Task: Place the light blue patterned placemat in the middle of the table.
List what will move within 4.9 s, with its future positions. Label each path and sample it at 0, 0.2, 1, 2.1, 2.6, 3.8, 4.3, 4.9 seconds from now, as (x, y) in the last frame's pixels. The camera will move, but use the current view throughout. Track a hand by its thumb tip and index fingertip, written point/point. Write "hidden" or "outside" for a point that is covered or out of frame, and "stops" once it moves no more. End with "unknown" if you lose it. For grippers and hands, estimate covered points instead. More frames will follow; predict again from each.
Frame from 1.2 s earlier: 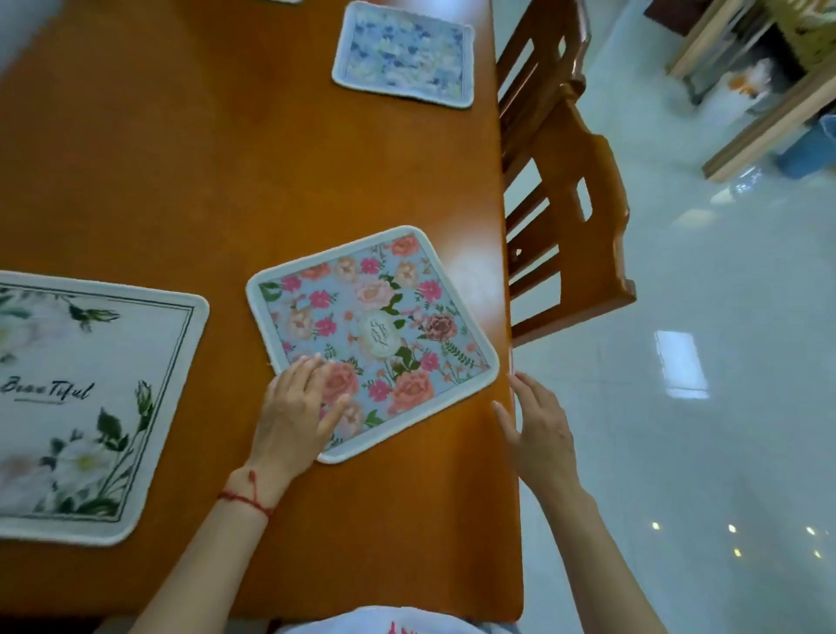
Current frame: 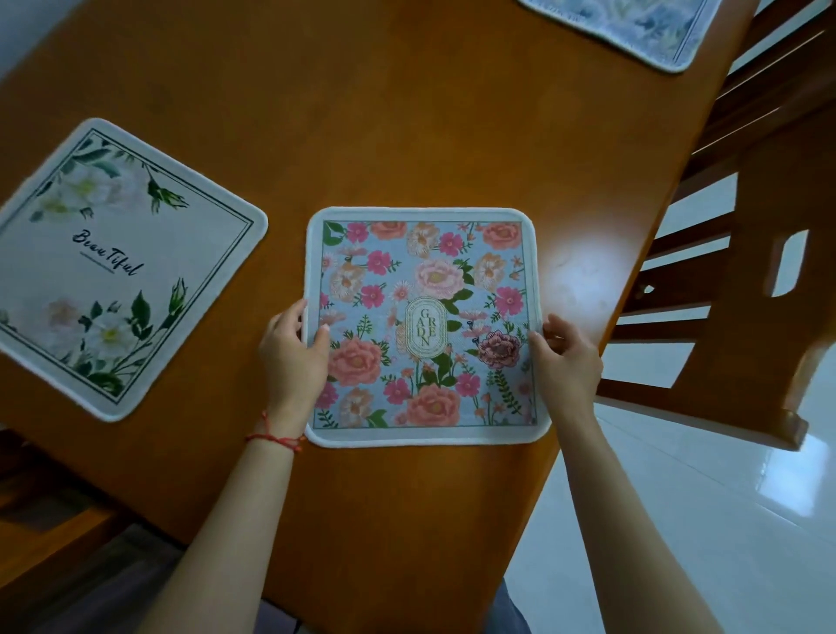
light blue placemat with pink roses: (425, 325) (424, 326) (453, 417) outside outside outside outside (655, 149)
left hand: (322, 322)/(305, 294) (314, 323)/(301, 301) (323, 389)/(311, 369) (681, 598)/(665, 547) outside (820, 185)/(801, 163) (733, 246)/(714, 227) (549, 256)/(523, 252)
right hand: (532, 326)/(546, 312) (532, 330)/(538, 318) (580, 423)/(582, 417) outside outside outside outside (702, 57)/(707, 54)

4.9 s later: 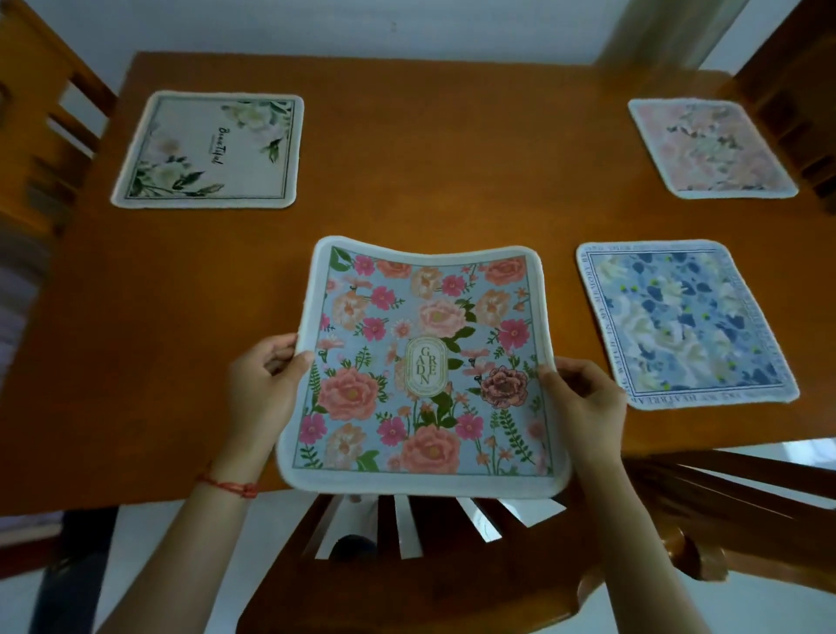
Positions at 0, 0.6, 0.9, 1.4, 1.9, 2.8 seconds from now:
light blue placemat with pink roses: (426, 366) (436, 333) stops
left hand: (310, 351)/(305, 334) (344, 331)/(337, 322) (344, 337)/(335, 329) (354, 327)/(342, 319) (344, 331)/(335, 319) (351, 335)/(342, 323)
right hand: (542, 363)/(544, 364) (527, 329)/(525, 328) (523, 326)/(521, 325) (516, 332)/(515, 318) (515, 336)/(512, 322) (517, 335)/(510, 327)

